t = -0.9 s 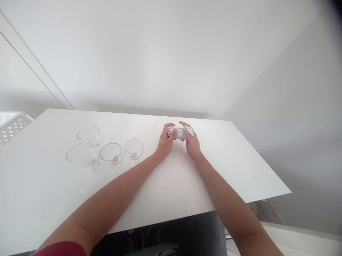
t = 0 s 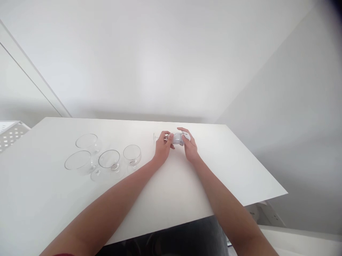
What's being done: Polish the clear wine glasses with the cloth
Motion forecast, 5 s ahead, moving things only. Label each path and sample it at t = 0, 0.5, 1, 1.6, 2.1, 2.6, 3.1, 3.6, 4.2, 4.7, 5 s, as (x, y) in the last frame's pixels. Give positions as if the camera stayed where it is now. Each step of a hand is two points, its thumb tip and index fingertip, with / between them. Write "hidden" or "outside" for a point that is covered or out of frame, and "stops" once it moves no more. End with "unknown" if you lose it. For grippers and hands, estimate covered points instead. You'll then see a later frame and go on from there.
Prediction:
light grey cloth: (180, 138) (184, 137) (188, 135) (191, 136) (192, 130) (189, 131) (185, 133) (186, 135) (191, 136) (185, 140) (190, 136)
clear wine glass: (170, 138) (174, 137) (180, 135) (186, 143) (178, 132) (180, 136) (184, 138) (184, 138) (188, 143) stops
left hand: (173, 134)/(172, 134) (177, 137)/(174, 135) (182, 143)/(181, 133) (187, 149)/(188, 154) (181, 142)/(181, 143) (186, 144)/(182, 148) (188, 148)/(184, 152) (188, 150)/(184, 152) (191, 154)/(183, 157) (187, 153)/(182, 157) (189, 153)/(185, 155)
right hand: (183, 134)/(179, 128) (189, 131)/(186, 130) (192, 130)/(191, 130) (194, 129)/(193, 128) (202, 129)/(198, 130) unknown

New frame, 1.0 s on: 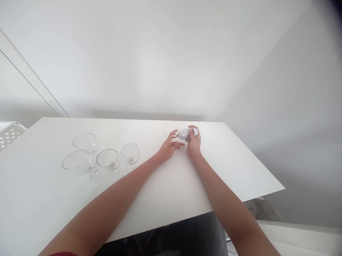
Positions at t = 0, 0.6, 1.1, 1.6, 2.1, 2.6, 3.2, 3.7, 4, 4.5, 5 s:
light grey cloth: (186, 134) (190, 135) (191, 128) (187, 130) (184, 132) (185, 133) (190, 135) (184, 138) (188, 135) (178, 129) (181, 133)
clear wine glass: (179, 134) (185, 141) (177, 131) (179, 135) (183, 136) (183, 137) (187, 141) (183, 142) (185, 141) (179, 134) (181, 132)
left hand: (181, 141)/(179, 131) (185, 147)/(187, 152) (180, 140)/(180, 142) (184, 142)/(181, 146) (186, 146)/(183, 150) (187, 149)/(183, 151) (190, 153)/(182, 155) (186, 151)/(181, 155) (188, 151)/(184, 153) (185, 143)/(181, 148) (186, 142)/(187, 144)
right hand: (191, 128)/(190, 128) (193, 128)/(192, 126) (201, 127)/(197, 128) unknown

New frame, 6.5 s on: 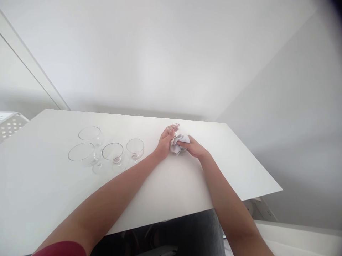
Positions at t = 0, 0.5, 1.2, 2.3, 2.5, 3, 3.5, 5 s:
light grey cloth: (180, 144) (180, 139) (180, 140) (183, 140) (178, 139) (182, 140) (197, 131) (190, 139)
clear wine glass: (174, 132) (171, 131) (176, 133) (174, 132) (172, 131) (173, 132) (176, 131) (180, 136)
left hand: (173, 129)/(178, 127) (171, 127)/(172, 124) (178, 131)/(177, 126) (167, 124)/(176, 127) (172, 128)/(173, 125) (175, 129)/(174, 126) (177, 131)/(172, 122) (186, 141)/(177, 131)
right hand: (177, 143)/(176, 143) (177, 139)/(179, 139) (178, 143)/(176, 140) (180, 137)/(179, 140) (176, 144)/(177, 136) (178, 136)/(177, 139) (194, 128)/(196, 127) (195, 126)/(192, 133)

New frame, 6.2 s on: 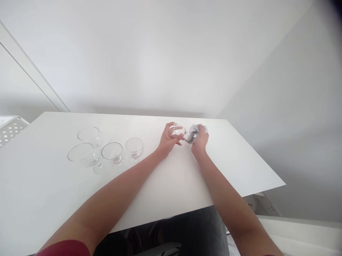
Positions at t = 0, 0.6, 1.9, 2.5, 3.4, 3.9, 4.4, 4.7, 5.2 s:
light grey cloth: (196, 133) (191, 134) (197, 133) (182, 139) (189, 156) (168, 158) (175, 136) (185, 142) (187, 142)
clear wine glass: (180, 133) (177, 132) (175, 130) (180, 130) (187, 122) stops
clear wine glass: (135, 148) (135, 148) (135, 148) (135, 148) (135, 148) (135, 148) (160, 126) (172, 129) (164, 124)
left hand: (185, 134)/(177, 125) (186, 135)/(178, 124) (178, 128)/(175, 122) (184, 133)/(179, 123) (168, 127)/(168, 131) unknown
right hand: (201, 124)/(197, 129) (193, 129)/(193, 129) (195, 132)/(197, 128) (175, 142)/(175, 142) (180, 154)/(187, 154) (156, 163)/(150, 150) (168, 129)/(170, 132) (179, 137)/(181, 137) (195, 139)/(185, 131)

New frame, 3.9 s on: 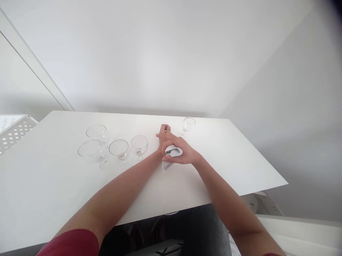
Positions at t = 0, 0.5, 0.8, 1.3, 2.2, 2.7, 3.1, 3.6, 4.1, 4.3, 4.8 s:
light grey cloth: (172, 155) (178, 134) (188, 140) (190, 140) (174, 131) (172, 134) (172, 131) (172, 129) (172, 134) (175, 134) (176, 134)
clear wine glass: (140, 146) (164, 124) (174, 128) (166, 122) (163, 123) (167, 124) stops
right hand: (161, 160)/(154, 147) (172, 127)/(173, 130) (182, 135)/(183, 136) (198, 137)/(188, 129) (172, 138)/(171, 126) (170, 138)/(167, 132) (173, 140)/(168, 136) (173, 139)/(169, 126) (170, 140)/(168, 135) (173, 138)/(171, 134) (175, 138)/(172, 133)

